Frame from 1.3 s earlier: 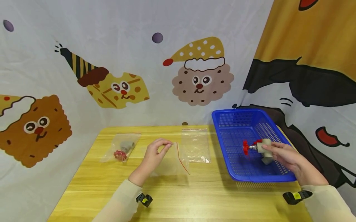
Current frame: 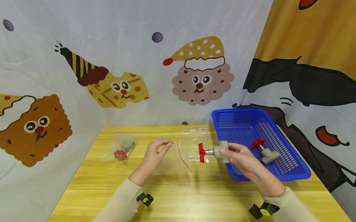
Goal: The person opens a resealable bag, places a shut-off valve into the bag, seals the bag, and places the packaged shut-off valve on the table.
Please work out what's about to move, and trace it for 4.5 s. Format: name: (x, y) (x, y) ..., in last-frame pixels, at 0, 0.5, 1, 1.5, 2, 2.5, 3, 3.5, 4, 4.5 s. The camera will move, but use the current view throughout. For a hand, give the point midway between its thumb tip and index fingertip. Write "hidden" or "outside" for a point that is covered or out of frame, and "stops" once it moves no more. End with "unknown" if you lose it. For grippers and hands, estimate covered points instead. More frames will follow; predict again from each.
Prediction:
gray shut-off valve with red handwheel: (215, 152) (208, 154) (202, 156) (199, 151) (198, 147) (197, 150) (193, 157) (190, 157) (187, 158) (183, 157)
left hand: (173, 144) (174, 144) (175, 145) (177, 147) (178, 147) (176, 146) (179, 147) (181, 149) stops
right hand: (221, 149) (214, 150) (208, 151) (206, 146) (206, 144) (202, 151) (197, 156) (194, 154) (192, 154) (188, 155)

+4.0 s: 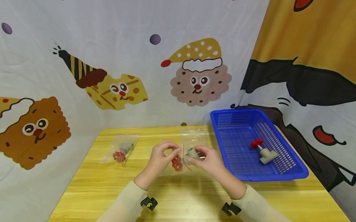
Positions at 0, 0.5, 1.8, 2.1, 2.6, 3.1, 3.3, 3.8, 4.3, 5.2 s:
gray shut-off valve with red handwheel: (186, 159) (182, 158) (176, 157) (177, 156) (176, 155) (175, 157) (177, 155) (173, 161) stops
left hand: (181, 150) (182, 150) (175, 145) (174, 143) stops
right hand: (191, 155) (187, 156) (184, 154) (186, 162) (186, 161) (188, 159) (188, 159) (191, 156) (190, 156) (183, 148)

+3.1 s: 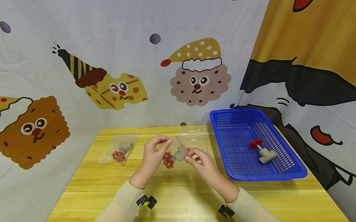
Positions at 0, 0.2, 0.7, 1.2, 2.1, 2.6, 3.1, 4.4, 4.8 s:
gray shut-off valve with red handwheel: (175, 157) (177, 154) (173, 160) (172, 163) (173, 161) (173, 162) (174, 162) (174, 162) (171, 162)
right hand: (187, 158) (188, 158) (190, 155) (189, 156) (182, 147) (176, 146) stops

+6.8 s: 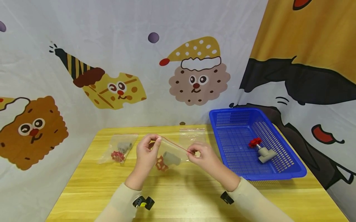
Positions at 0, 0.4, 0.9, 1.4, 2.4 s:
right hand: (188, 155) (190, 156) (193, 157) (194, 158) (231, 144)

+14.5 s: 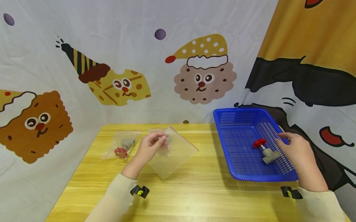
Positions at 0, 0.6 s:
right hand: (280, 138) (209, 143)

